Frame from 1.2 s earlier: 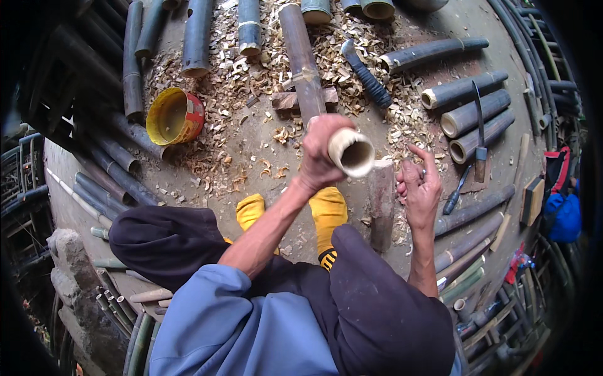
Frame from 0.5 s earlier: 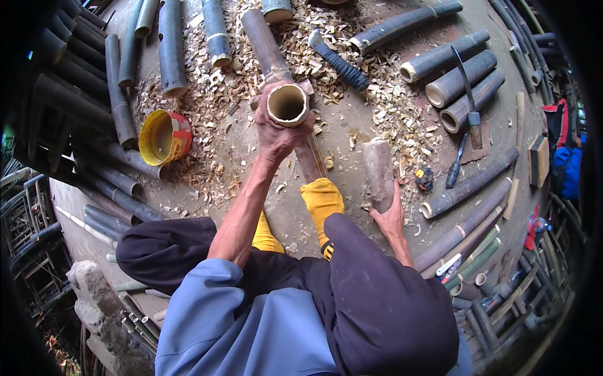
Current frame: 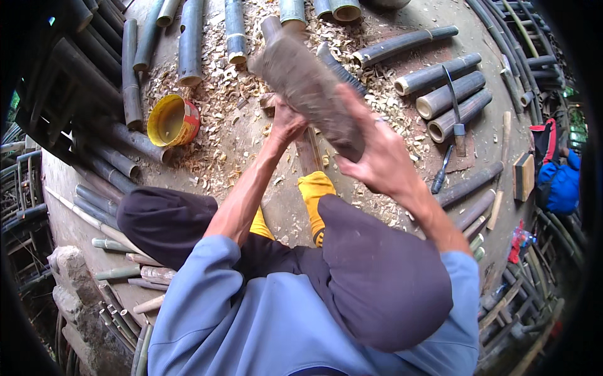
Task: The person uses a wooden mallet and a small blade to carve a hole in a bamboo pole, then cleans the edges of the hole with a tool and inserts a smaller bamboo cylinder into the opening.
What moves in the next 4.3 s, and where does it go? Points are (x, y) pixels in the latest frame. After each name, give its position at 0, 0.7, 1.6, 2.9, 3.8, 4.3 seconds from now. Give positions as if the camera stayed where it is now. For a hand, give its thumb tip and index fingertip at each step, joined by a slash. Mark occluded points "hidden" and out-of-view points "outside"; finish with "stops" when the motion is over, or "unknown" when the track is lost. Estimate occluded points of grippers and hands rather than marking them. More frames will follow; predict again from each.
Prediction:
short hollow bamboo cylinder: (300, 101) (304, 100) (296, 102) (299, 116) (301, 121) (301, 121)
wooden block mallet: (309, 94) (332, 102) (334, 90) (395, 160) stops
long dark blue-grey bamboo pole: (235, 26) (235, 26) (235, 26) (235, 26) (229, 15) (220, 42)
left hand: (322, 108)/(312, 85) (319, 114)/(313, 91) (311, 113)/(306, 92) (316, 130)/(311, 104) (234, 43)/(240, 47) (241, 97)/(286, 77)
right hand: (344, 160)/(357, 85) (350, 159)/(374, 73) (345, 155)/(368, 69) (313, 124)/(311, 125) (359, 175)/(359, 168) (326, 35)/(331, 21)

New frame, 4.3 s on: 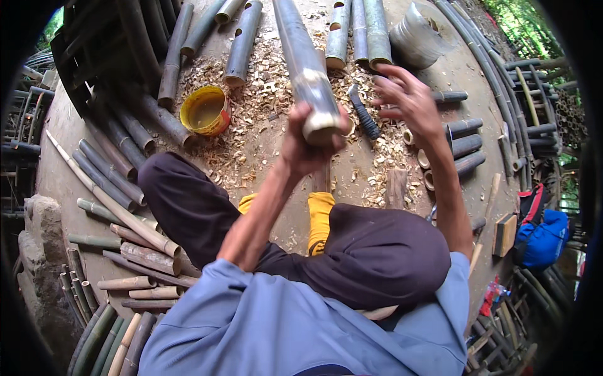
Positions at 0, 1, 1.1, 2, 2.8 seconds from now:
short hollow bamboo cylinder: (324, 143) (324, 143) (324, 143) (339, 128) (351, 132)
long dark blue-grey bamboo pole: (301, 56) (424, 116) (439, 107) (380, 111) (374, 117)
left hand: (303, 104)/(335, 101) (348, 126)/(377, 81) (366, 137)/(386, 87) (344, 144)/(337, 115) (359, 145)/(356, 120)
right hand: (378, 80)/(378, 69) (497, 126)/(482, 89) (507, 111)/(499, 64) (384, 202)/(412, 156) (364, 166)/(394, 129)

